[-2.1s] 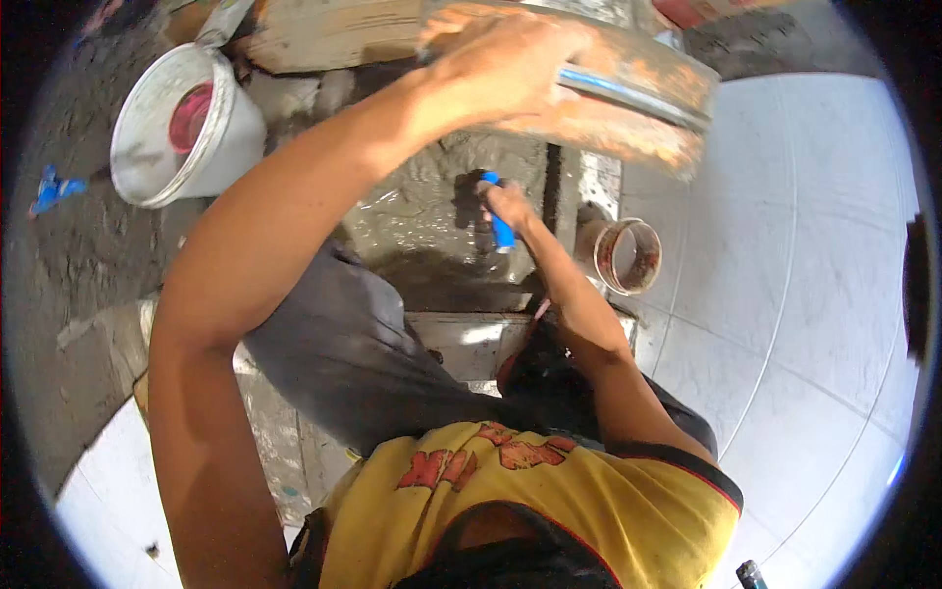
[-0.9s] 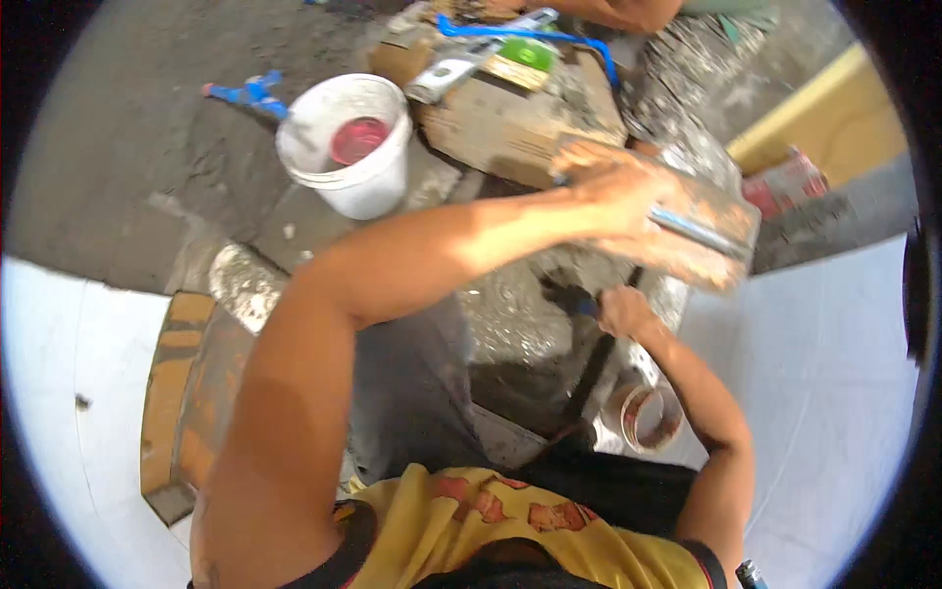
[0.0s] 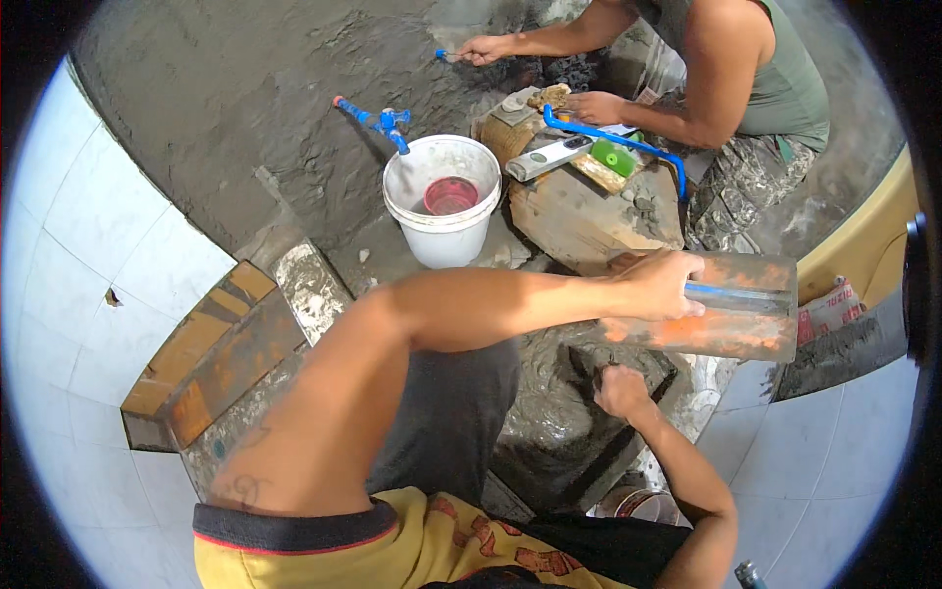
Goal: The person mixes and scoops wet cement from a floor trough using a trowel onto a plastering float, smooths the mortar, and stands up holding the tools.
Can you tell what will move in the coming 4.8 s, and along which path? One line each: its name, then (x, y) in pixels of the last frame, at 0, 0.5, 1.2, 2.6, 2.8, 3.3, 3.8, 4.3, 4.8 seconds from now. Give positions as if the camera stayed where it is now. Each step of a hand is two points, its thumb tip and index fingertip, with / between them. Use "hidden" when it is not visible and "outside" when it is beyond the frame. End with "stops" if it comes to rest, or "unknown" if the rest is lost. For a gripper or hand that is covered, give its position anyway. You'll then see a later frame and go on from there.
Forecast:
rectangular orange-stained plastering float with blue handle: (699, 300) (721, 309) (723, 310) (720, 306) (717, 311) (709, 305) (705, 302) (710, 301) (700, 292)
left hand: (698, 314)/(688, 290) (720, 324)/(710, 298) (721, 324)/(711, 299) (719, 321)/(708, 292) (716, 327)/(706, 298) (708, 321)/(698, 294) (704, 318)/(695, 292) (713, 316)/(711, 284) (703, 307)/(695, 278)
right hand: (592, 385)/(606, 383) (606, 389)/(617, 381) (599, 384)/(612, 380) (609, 382)/(619, 372) (602, 376)/(610, 368) (607, 360)/(615, 343) (604, 358)/(608, 333) (604, 356)/(608, 345) (601, 351)/(606, 342)

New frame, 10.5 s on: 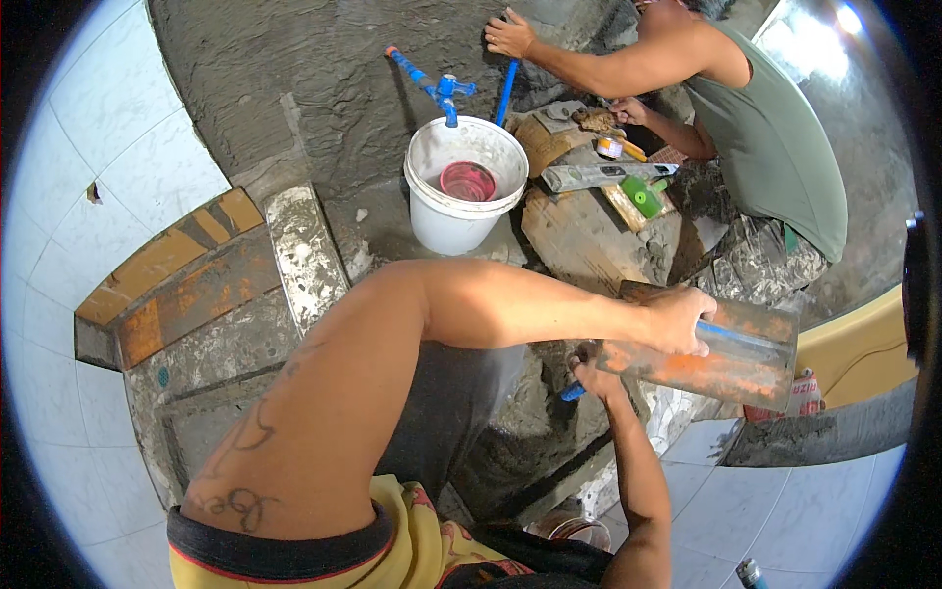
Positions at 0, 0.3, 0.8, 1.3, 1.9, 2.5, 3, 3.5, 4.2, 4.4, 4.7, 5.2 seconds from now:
rectangular orange-stained plastering float with blue handle: (702, 340) (695, 340) (694, 346) (695, 344) (694, 347) (686, 347) (684, 349) (684, 347) (683, 346) stops
small pointed trowel with blue handle: (571, 383) (568, 383) (570, 385) (575, 383) (581, 388) (580, 394) stops
left hand: (701, 357)/(698, 330) (693, 354)/(692, 328) (694, 361)/(692, 336) (694, 359)/(692, 332) (688, 359)/(685, 333) (683, 355)/(680, 331) (682, 361)/(681, 335) stops
right hand: (575, 359)/(580, 353) (574, 358)/(578, 354) (577, 361)/(584, 354) (584, 364)/(587, 349) (586, 367)/(582, 349) (588, 373)/(592, 359) (600, 378)/(604, 367) (602, 391)/(607, 391) stops

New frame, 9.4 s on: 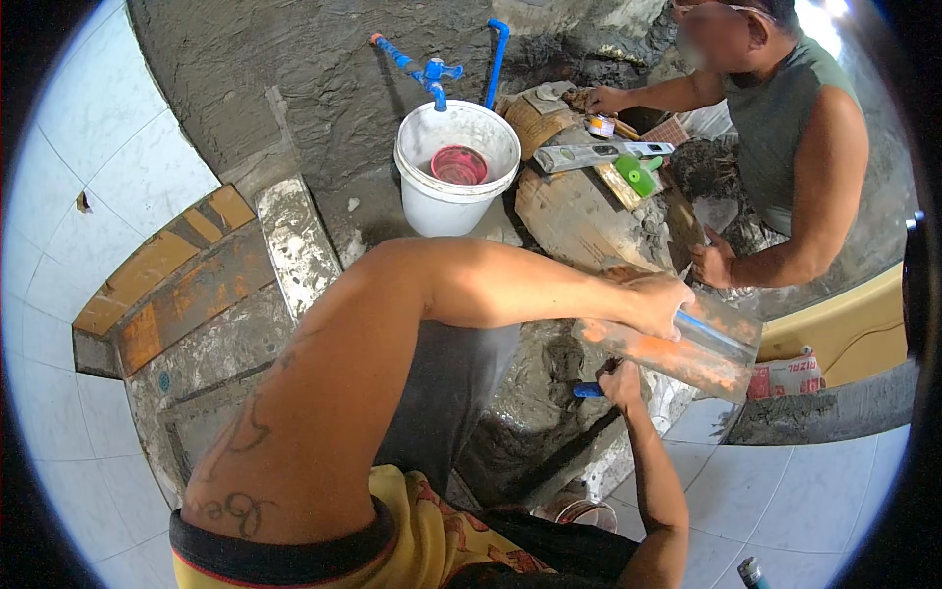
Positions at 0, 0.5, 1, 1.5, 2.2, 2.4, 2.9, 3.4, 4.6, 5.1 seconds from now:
left hand: (672, 338)/(684, 315) (668, 338)/(679, 314) (670, 341)/(683, 316) (666, 345)/(674, 318) (655, 339)/(649, 314) (658, 339)/(650, 313) (658, 340)/(652, 313) (658, 342)/(654, 315) (659, 341)/(657, 318) (659, 346)/(666, 323)
right hand: (603, 369)/(607, 366) (604, 366)/(607, 365) (603, 367)/(608, 360) (594, 369)/(601, 352) (578, 361)/(582, 354) (587, 359)/(590, 357) (593, 367)/(595, 361) (595, 369)/(600, 370) (593, 368)/(597, 364) (602, 367)/(607, 349)

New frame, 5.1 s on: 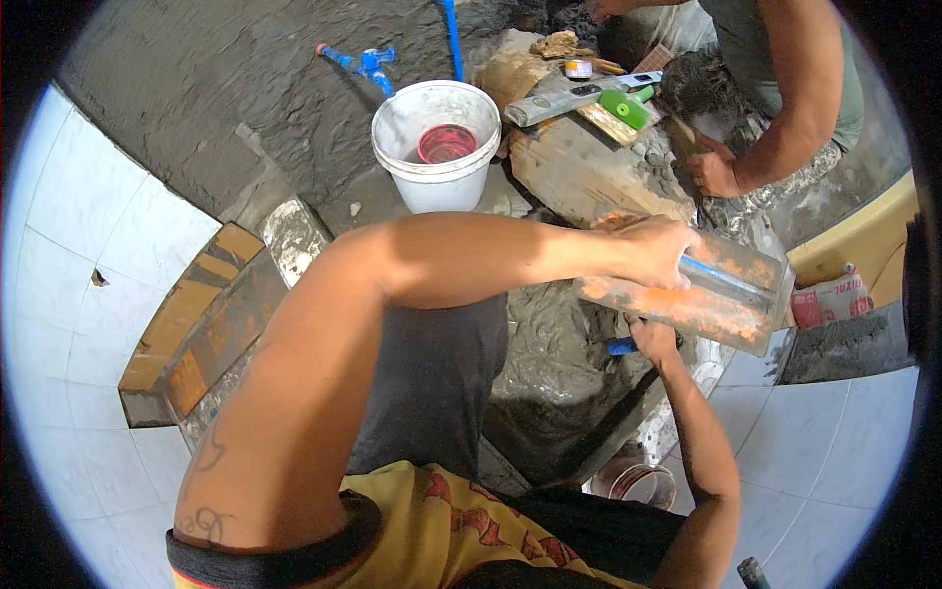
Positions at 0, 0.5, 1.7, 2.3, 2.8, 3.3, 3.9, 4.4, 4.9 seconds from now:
right hand: (634, 320)/(637, 300) (636, 327)/(643, 314) (638, 330)/(647, 321) (640, 330)/(645, 319) (638, 330)/(645, 322) (640, 326)/(641, 314) (647, 324)/(647, 311) (648, 329)/(649, 316) (642, 326)/(640, 318)

